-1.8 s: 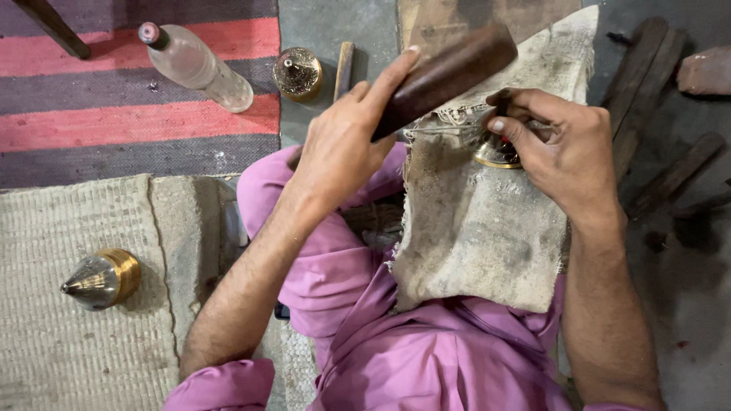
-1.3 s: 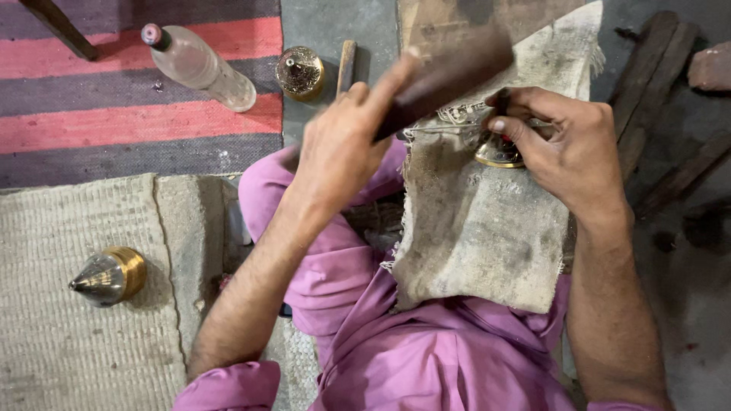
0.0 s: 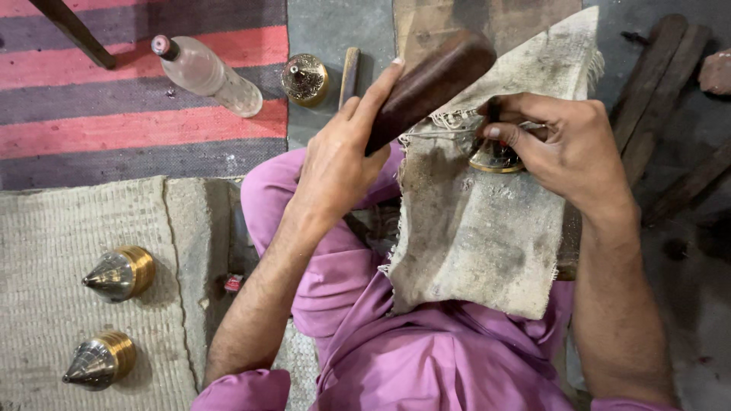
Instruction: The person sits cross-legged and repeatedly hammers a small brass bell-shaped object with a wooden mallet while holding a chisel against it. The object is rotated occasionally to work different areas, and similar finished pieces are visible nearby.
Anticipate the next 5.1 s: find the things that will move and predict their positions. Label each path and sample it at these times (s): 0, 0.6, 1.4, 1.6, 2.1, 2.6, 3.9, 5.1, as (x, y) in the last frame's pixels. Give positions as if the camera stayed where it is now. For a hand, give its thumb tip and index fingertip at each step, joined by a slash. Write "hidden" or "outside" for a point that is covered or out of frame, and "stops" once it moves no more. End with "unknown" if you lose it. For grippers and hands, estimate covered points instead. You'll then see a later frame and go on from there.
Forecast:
dark wooden mallet: (394, 114) (395, 119) (388, 125) (390, 125) (379, 129) (385, 126) (384, 129) (376, 212)
small metal chisel: (488, 120) (485, 121) (482, 124) (481, 123) (479, 124) (475, 124) (469, 127) (600, 49)
bell-shaped brass piece: (496, 151) (496, 151) (496, 151) (496, 151) (496, 151) (496, 151) (496, 151) (502, 136)
left hand: (383, 144)/(395, 62) (381, 135)/(396, 66) (375, 146)/(397, 81) (377, 146)/(395, 81) (378, 150)/(389, 85) (371, 144)/(387, 76) (368, 152)/(392, 81) (522, 165)/(477, 91)
right hand: (493, 128)/(489, 109) (491, 132)/(488, 116) (486, 135)/(484, 121) (486, 136)/(484, 122) (484, 139)/(481, 122) (483, 136)/(477, 121) (483, 137)/(476, 117) (611, 8)/(611, 4)

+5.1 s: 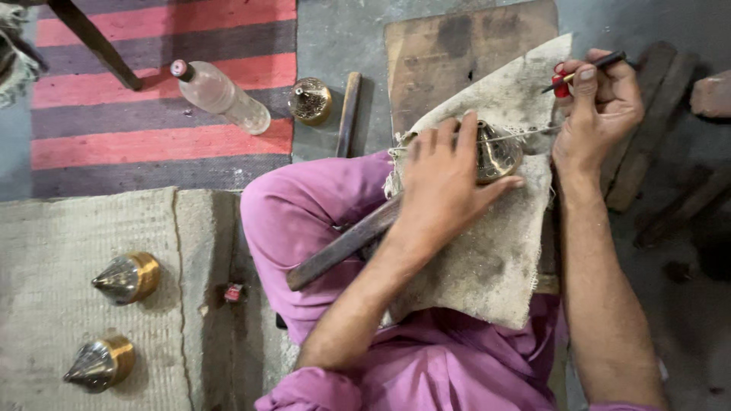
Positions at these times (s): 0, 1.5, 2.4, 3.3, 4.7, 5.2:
dark wooden mallet: (371, 226) (374, 167) (389, 128) (386, 131) (380, 140) (380, 138)
small metal chisel: (584, 73) (498, 136) (490, 131) (485, 135) (469, 143) (468, 145)
left hand: (513, 182)/(468, 112) (391, 195)/(375, 153) (382, 151)/(401, 77) (382, 153)/(396, 81) (373, 153)/(390, 92) (372, 155)/(391, 90)
right hand: (591, 36)/(592, 33) (494, 141)/(497, 118) (492, 141)/(496, 122) (485, 145)/(487, 125) (479, 150)/(476, 135) (477, 151)/(474, 134)

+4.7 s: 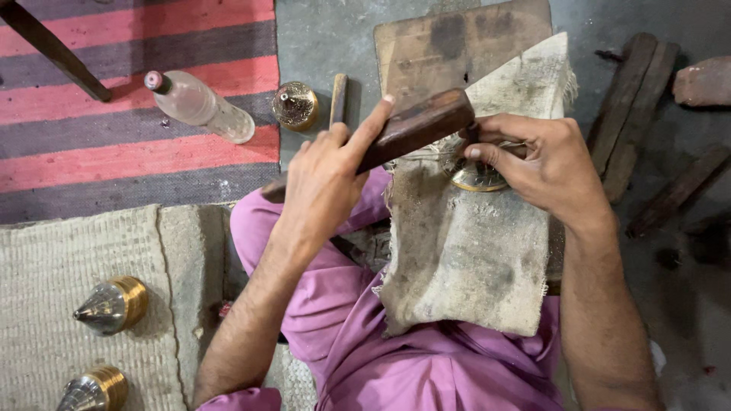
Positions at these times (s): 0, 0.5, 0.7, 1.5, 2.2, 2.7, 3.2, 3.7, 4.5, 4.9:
dark wooden mallet: (375, 146) (375, 144) (375, 145) (372, 145) (375, 151) (379, 147) (375, 139) (382, 135) (384, 128) (358, 164)
small metal chisel: (465, 144) (463, 146) (463, 145) (458, 147) (455, 151) (458, 149) (470, 142) (470, 139) (472, 139) (519, 103)
left hand: (367, 159)/(383, 96) (366, 161)/(384, 94) (363, 164)/(386, 100) (361, 171)/(379, 100) (362, 171)/(377, 101) (362, 171)/(377, 99) (359, 163)/(385, 97) (367, 160)/(391, 87) (373, 143)/(393, 74) (354, 192)/(357, 125)
right hand: (475, 150)/(471, 135) (473, 152)/(469, 135) (473, 152)/(470, 133) (469, 155)/(468, 134) (471, 153)/(462, 137) (470, 156)/(464, 136) (475, 155)/(467, 134) (476, 154)/(471, 133) (478, 157)/(468, 138) (516, 93)/(512, 90)

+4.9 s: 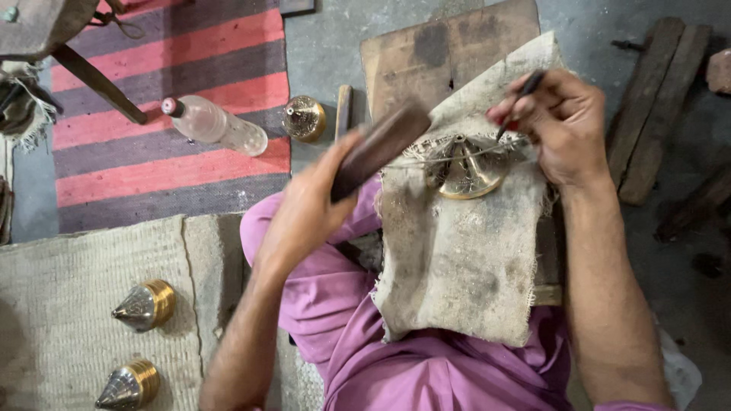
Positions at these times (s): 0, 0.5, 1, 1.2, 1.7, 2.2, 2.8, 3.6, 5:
dark wooden mallet: (352, 174) (361, 241) (361, 241) (361, 241) (360, 251) (352, 182) (376, 132) (366, 144) (364, 153)
small metal chisel: (520, 104) (575, 65) (587, 58) (567, 88) (492, 140) (495, 136) (487, 138) (482, 142) (478, 145)
bell-shaped brass piece: (466, 168) (469, 165) (476, 160) (480, 159) (466, 171) stops
left hand: (356, 199)/(355, 135) (464, 208)/(427, 140) (478, 194)/(489, 115) (489, 193)/(495, 106) (382, 274)/(374, 237) (388, 198)/(371, 159) (376, 154)/(391, 86) (370, 160)/(390, 93) (377, 169)/(382, 98)
right hand: (516, 95)/(512, 91) (576, 40)/(580, 29) (588, 34)/(594, 20) (563, 66)/(564, 62) (486, 148)/(486, 125) (489, 146)/(492, 119) (486, 144)/(491, 121) (477, 149)/(482, 125) (482, 154)/(483, 139)

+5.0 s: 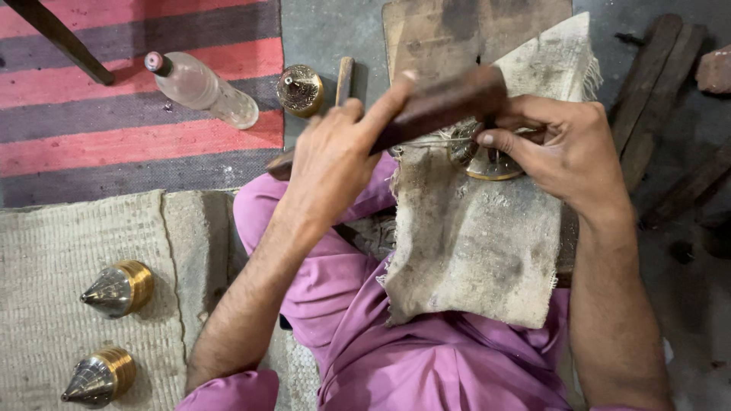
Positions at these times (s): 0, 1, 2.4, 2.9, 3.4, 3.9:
dark wooden mallet: (391, 126) (396, 114) (391, 124) (391, 121) (397, 109) (395, 115)
left hand: (385, 147)/(404, 69) (373, 143)/(396, 73) (373, 149)/(401, 69) (372, 146)/(407, 68) (375, 140)/(405, 67) (381, 138)/(409, 53)

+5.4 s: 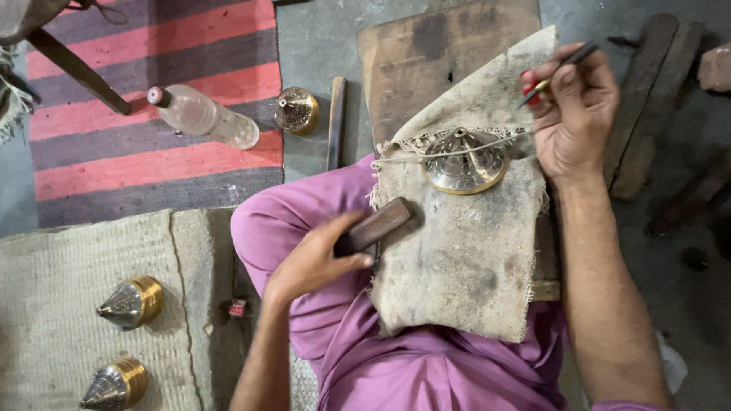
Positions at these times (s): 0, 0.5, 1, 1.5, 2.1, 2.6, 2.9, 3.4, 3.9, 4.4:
dark wooden mallet: (348, 242) (362, 234) (362, 234) (364, 240) (385, 143) (380, 141) (390, 130) (379, 141) (375, 142) (370, 139)
small metal chisel: (556, 75) (589, 61) (551, 100) (492, 134) (493, 132) (489, 136) (486, 133) (479, 139) stops
bell-shaped brass piece: (465, 161) (479, 149) (478, 156) (470, 167) stops
left hand: (375, 262)/(367, 208) (515, 175)/(473, 101) (465, 178)/(471, 112) (384, 260)/(378, 226) (372, 160)/(389, 101) (373, 156)/(395, 86) (372, 157)/(388, 83) (367, 153)/(394, 85) (369, 156)/(387, 90) (373, 162)/(376, 81)
right hand: (561, 57)/(559, 51) (604, 21)/(609, 8) (549, 74)/(547, 77) (486, 144)/(486, 117) (490, 142)/(492, 120) (488, 144)/(491, 127) (485, 140)/(485, 120) (480, 145)/(478, 127) (477, 149)/(477, 132) (475, 150)/(474, 130)

